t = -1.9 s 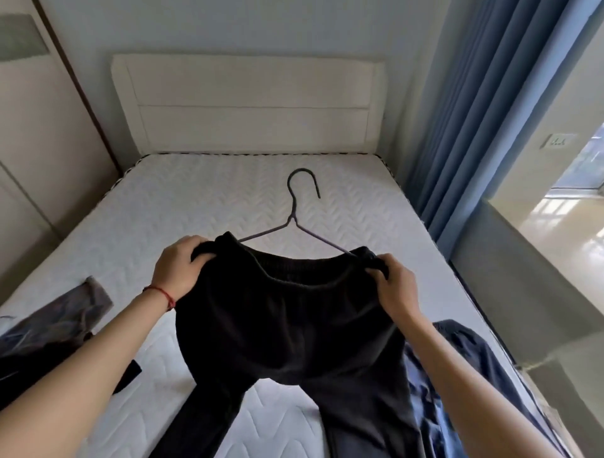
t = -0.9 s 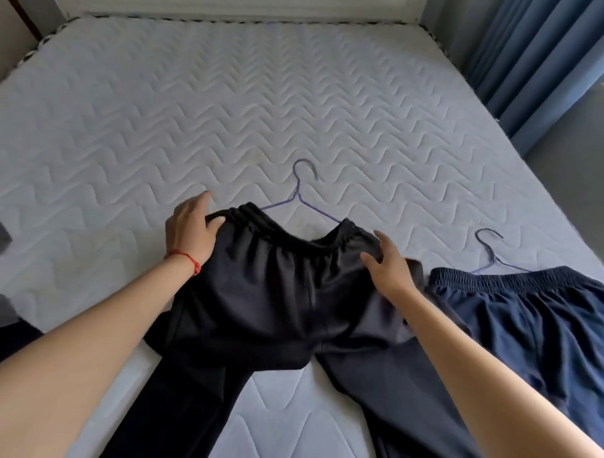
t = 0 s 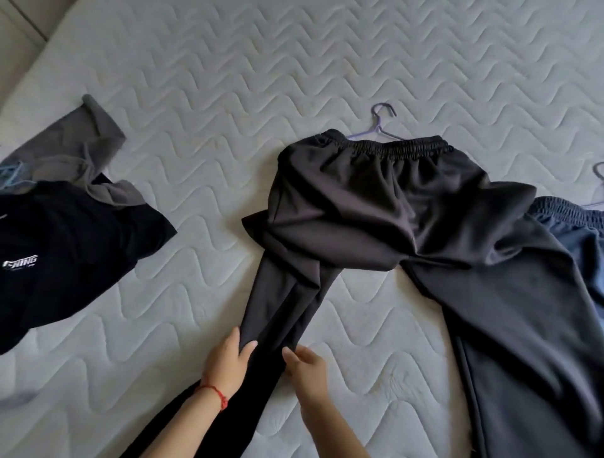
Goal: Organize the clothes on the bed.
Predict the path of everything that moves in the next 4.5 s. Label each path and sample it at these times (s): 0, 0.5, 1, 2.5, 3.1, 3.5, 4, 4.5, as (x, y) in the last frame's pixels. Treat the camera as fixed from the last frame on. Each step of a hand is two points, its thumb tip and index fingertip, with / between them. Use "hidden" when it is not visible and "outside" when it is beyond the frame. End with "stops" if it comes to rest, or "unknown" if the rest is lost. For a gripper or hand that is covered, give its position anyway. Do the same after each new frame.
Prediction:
black trousers on purple hanger: (392, 253) (403, 262) (405, 263) (422, 318) (413, 312) (412, 307) (411, 289) (417, 295)
left hand: (254, 339)/(243, 336) (276, 424)/(264, 408) (290, 398)/(279, 390) outside outside outside outside outside
right hand: (283, 352)/(276, 358) (331, 442)/(331, 449) (330, 443)/(332, 456) outside outside outside outside outside

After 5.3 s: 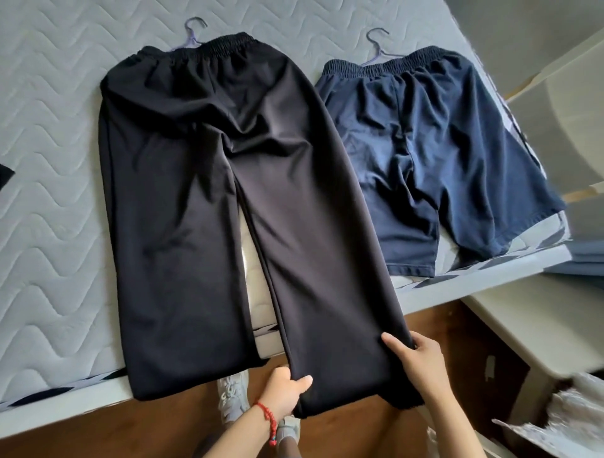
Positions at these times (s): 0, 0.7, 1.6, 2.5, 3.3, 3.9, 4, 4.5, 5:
black trousers on purple hanger: (231, 170) (248, 162) stops
black Li-Ning T-shirt on blue hanger: (5, 175) (5, 175) (5, 175) (5, 175) (5, 175) (33, 258) (20, 256) outside outside
left hand: (310, 377)/(311, 380) (269, 382)/(276, 390) outside outside outside outside outside outside outside
right hand: (382, 333)/(392, 350) (374, 380)/(379, 365) outside outside outside outside outside outside outside

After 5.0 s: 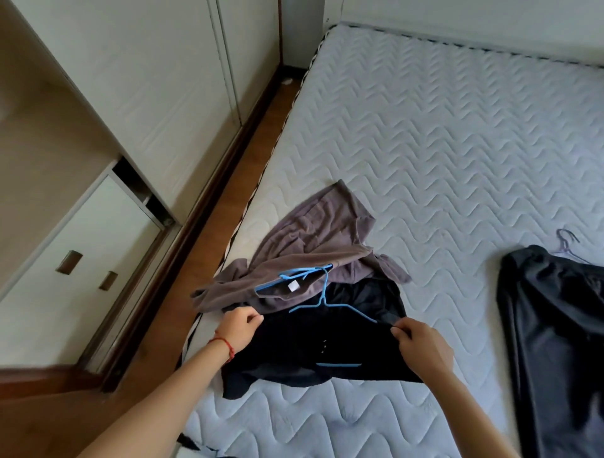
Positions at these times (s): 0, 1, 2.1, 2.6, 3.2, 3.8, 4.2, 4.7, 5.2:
black Li-Ning T-shirt on blue hanger: (316, 349) (323, 351) (477, 429) hidden outside (508, 316) (454, 322) (465, 338) (477, 337)
left hand: (261, 315)/(260, 324) (271, 276)/(273, 276) (418, 324)/(402, 318) unknown
right hand: (396, 324)/(392, 331) (404, 338)/(399, 343) outside unknown

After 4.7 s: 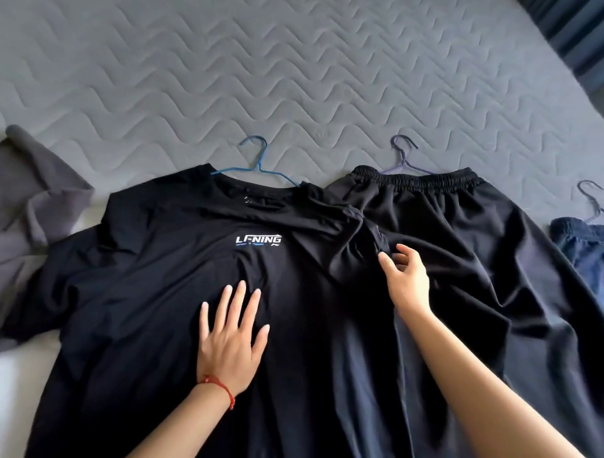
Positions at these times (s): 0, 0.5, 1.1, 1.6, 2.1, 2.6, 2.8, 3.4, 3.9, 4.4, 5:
black Li-Ning T-shirt on blue hanger: (274, 349) (283, 349) (282, 354) (263, 366) (251, 376) (253, 397) (236, 400) (244, 384) (243, 389) (243, 385) (249, 401)
left hand: (265, 318)/(253, 297) (265, 317)/(252, 296) (265, 317)/(251, 298) (234, 353)/(225, 324) (83, 387)/(64, 387) outside (55, 403)/(49, 395) (31, 301)/(61, 315) (7, 385)/(17, 368) (31, 322)/(26, 335) outside
right hand: (381, 253)/(395, 245) (419, 258)/(435, 262) (439, 278)/(453, 259) (387, 322)/(405, 318) (370, 356)/(378, 374) (401, 387)/(423, 372) (319, 352)/(339, 324) (249, 349)/(268, 318) (249, 350)/(268, 320) (247, 350)/(268, 322) (275, 379)/(281, 348)

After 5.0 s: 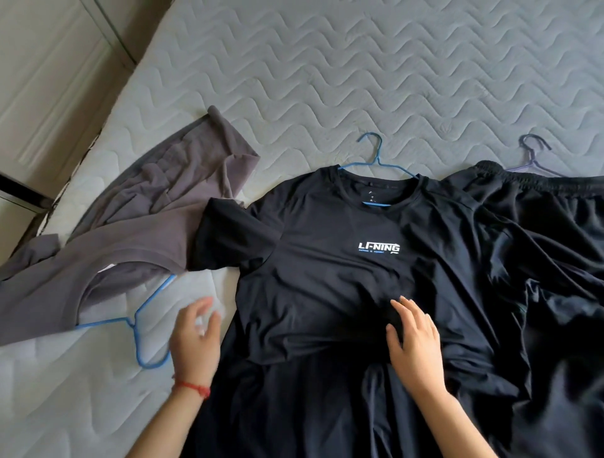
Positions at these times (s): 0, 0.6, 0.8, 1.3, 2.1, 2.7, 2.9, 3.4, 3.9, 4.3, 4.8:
black Li-Ning T-shirt on blue hanger: (363, 335) (360, 343) (358, 346) (358, 387) (367, 358) stops
grey-purple T-shirt on blue hanger: (146, 208) (146, 208) (146, 208) (146, 208) (146, 208) (146, 208) (154, 221) (140, 226) (53, 269) outside hidden
left hand: (214, 310)/(211, 297) (229, 428)/(216, 402) (222, 454)/(213, 424) outside outside (59, 359)/(62, 325) (68, 332)/(70, 323) (16, 310)/(15, 318) outside unknown
right hand: (389, 323)/(392, 303) outside outside outside outside (174, 312)/(172, 287) (191, 294)/(182, 265) (169, 261)/(162, 255) outside/(8, 212) unknown

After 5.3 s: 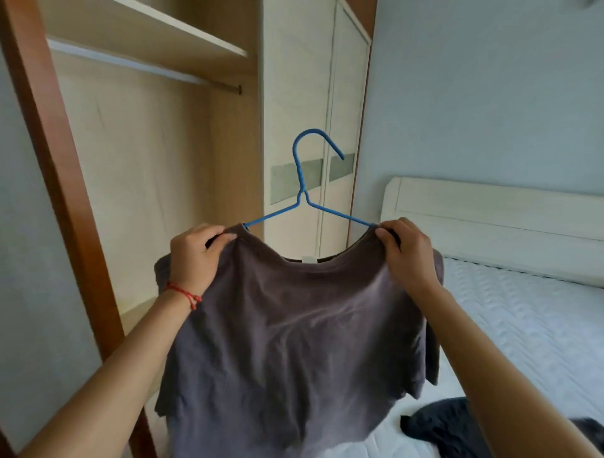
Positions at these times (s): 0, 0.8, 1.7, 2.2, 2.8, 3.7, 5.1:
grey-purple T-shirt on blue hanger: (297, 345) (415, 376) (389, 432) (388, 432) (393, 423) (393, 431) (396, 425)
left hand: (231, 233)/(226, 231) (377, 268)/(372, 267) (378, 357)/(370, 343) (397, 422)/(387, 420) (397, 422)/(386, 419) (394, 429)/(386, 417) (334, 349)/(328, 355)
right hand: (381, 227)/(377, 228) (484, 290)/(480, 293) (438, 372)/(440, 367) (478, 429)/(483, 431) (504, 413)/(506, 421) (508, 448)/(515, 443) (384, 423)/(385, 418)

